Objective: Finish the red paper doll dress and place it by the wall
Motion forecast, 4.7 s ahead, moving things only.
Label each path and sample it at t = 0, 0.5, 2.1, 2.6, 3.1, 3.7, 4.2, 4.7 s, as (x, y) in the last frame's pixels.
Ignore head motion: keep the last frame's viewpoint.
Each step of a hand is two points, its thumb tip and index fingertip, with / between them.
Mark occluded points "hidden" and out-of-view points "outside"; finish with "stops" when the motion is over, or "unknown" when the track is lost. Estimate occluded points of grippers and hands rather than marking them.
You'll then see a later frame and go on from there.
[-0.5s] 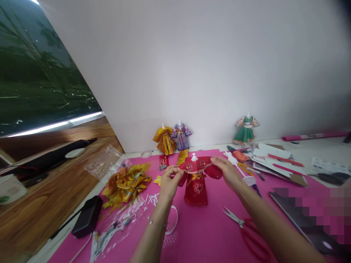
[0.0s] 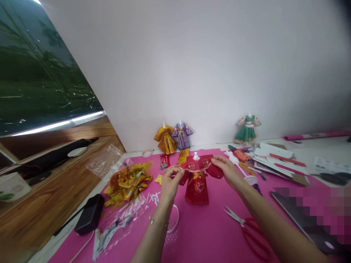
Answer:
red paper doll dress: (196, 180) (196, 180) (198, 182) (196, 174) (196, 168) (210, 161) (211, 162) (215, 161)
left hand: (183, 169)/(181, 174) (175, 182)/(177, 186) (196, 155)/(194, 155) (191, 146)/(188, 148) (192, 141)/(190, 144) (207, 134)/(203, 136) (209, 133)/(204, 133) (207, 125)/(204, 124)
right hand: (211, 159)/(211, 161) (226, 165)/(225, 169) unknown

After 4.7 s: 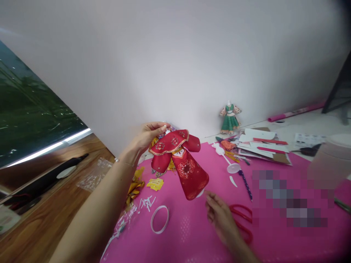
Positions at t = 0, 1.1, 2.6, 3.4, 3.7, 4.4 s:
red paper doll dress: (183, 161) (175, 161) (178, 176) (171, 168) (160, 159) (181, 131)
left hand: (168, 127)/(169, 127) (161, 131)/(161, 130) (172, 149)/(172, 149) (161, 142)/(160, 144) (154, 135)/(152, 138) (176, 112)/(175, 115)
right hand: (206, 197)/(205, 195) (198, 184)/(200, 192) (184, 165)/(190, 178) (194, 167)/(198, 174) (196, 168)/(194, 166) (194, 175)/(191, 165)

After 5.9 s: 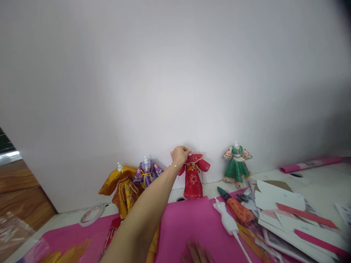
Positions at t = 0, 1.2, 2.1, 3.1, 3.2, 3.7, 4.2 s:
left hand: (189, 151)/(187, 150) (189, 151)/(186, 151) (189, 151)/(187, 151) (190, 164)/(190, 165) stops

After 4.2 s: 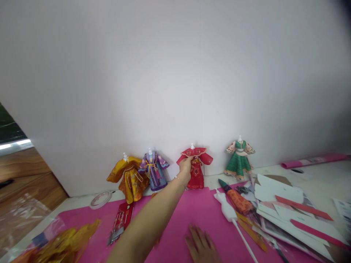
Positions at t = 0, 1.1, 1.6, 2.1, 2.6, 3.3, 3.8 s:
left hand: (191, 156)/(191, 156) (198, 156)/(199, 157) (191, 158)/(191, 160) unknown
right hand: (186, 251)/(183, 236) (183, 257)/(184, 236) (186, 252)/(184, 236) (187, 241)/(183, 233) (202, 157)/(201, 160) (200, 153)/(200, 155) (201, 152)/(200, 154)

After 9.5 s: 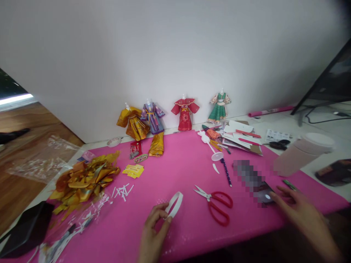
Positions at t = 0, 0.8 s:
white tape roll: (174, 205) (208, 229)
left hand: (170, 215)/(168, 223) (206, 243)/(201, 244)
right hand: (271, 192)/(275, 189) (215, 219)/(210, 213)

